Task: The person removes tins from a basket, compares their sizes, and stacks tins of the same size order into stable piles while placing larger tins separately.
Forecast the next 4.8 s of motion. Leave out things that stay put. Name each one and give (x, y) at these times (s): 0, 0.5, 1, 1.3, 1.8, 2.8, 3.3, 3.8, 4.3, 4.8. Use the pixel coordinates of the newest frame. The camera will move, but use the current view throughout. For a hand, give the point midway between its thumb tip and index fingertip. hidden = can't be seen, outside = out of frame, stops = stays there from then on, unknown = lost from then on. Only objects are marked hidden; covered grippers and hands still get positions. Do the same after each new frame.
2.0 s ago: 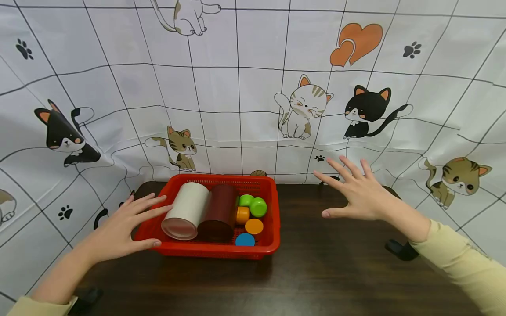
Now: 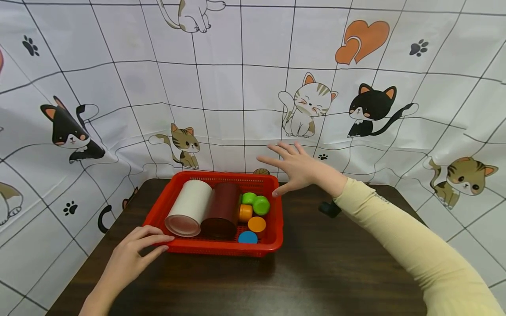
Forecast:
small green round tin: (261, 205) (261, 205) (261, 205) (261, 205) (261, 205) (260, 207) (260, 205) (258, 199) (256, 193) (255, 190)
right hand: (263, 175) (252, 180) (248, 186) (249, 187) (249, 196) (252, 201) (253, 200) (252, 194) (251, 190) (252, 188)

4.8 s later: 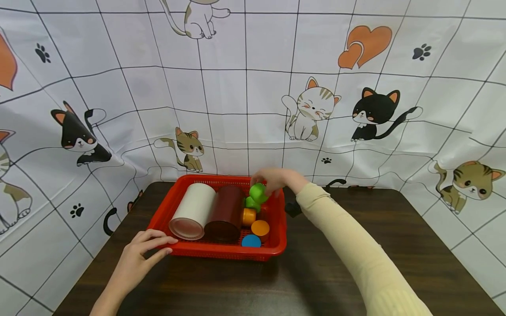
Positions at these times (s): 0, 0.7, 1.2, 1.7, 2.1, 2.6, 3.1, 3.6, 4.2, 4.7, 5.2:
small green round tin: (259, 193) (257, 187) (252, 185) (254, 182) (260, 182) (274, 180) (291, 185) (301, 194) (303, 203) (303, 212) (302, 220)
right hand: (256, 191) (255, 186) (248, 187) (248, 180) (255, 182) (269, 180) (285, 184) (297, 192) (301, 202) (300, 210) (298, 217)

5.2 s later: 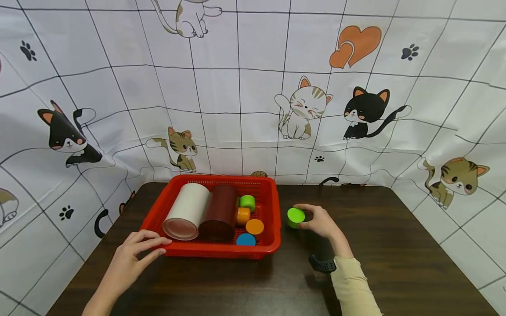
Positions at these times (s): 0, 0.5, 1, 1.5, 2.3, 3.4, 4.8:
right hand: (292, 215) (292, 218) (292, 219) (293, 220) (292, 217) (257, 179) (237, 205)

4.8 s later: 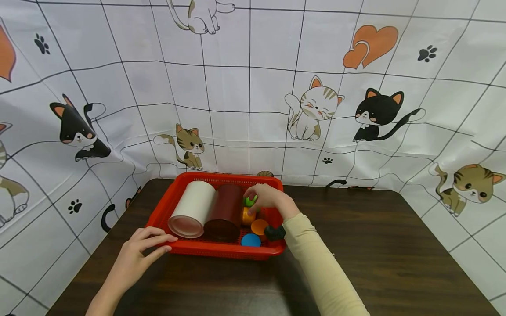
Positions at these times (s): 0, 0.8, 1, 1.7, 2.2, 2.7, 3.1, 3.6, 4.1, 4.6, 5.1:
small orange round tin: (248, 216) (248, 216) (248, 216) (247, 218) (250, 215) (250, 208) (253, 201) (266, 191) (286, 185) (297, 186) (303, 192)
right hand: (243, 205) (244, 212) (245, 213) (245, 216) (247, 212) (247, 206) (250, 200) (263, 191) (282, 186) (292, 185) (297, 192)

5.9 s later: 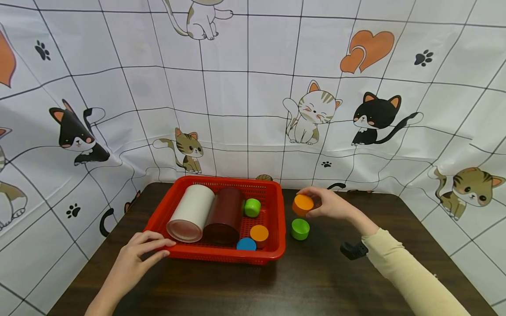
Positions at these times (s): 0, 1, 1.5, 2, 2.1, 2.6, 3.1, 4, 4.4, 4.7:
small orange round tin: (303, 205) (302, 217) stops
right hand: (298, 205) (298, 217) (298, 220) (298, 221) (298, 221) (298, 221) (298, 222) (296, 214) (286, 199) (273, 191)

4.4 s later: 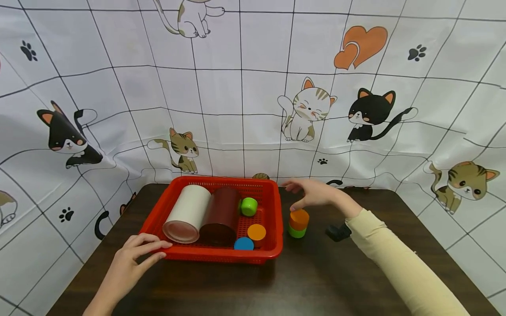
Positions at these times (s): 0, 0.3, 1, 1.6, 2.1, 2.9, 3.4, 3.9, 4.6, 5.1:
small green round tin: (249, 206) (249, 206) (249, 206) (249, 206) (247, 208) (250, 209) (246, 202) (246, 199) (250, 197) (257, 194)
right hand: (282, 197) (269, 189) (249, 190) (244, 200) (244, 204) (246, 209) (244, 204) (244, 200) (243, 199) (250, 195)

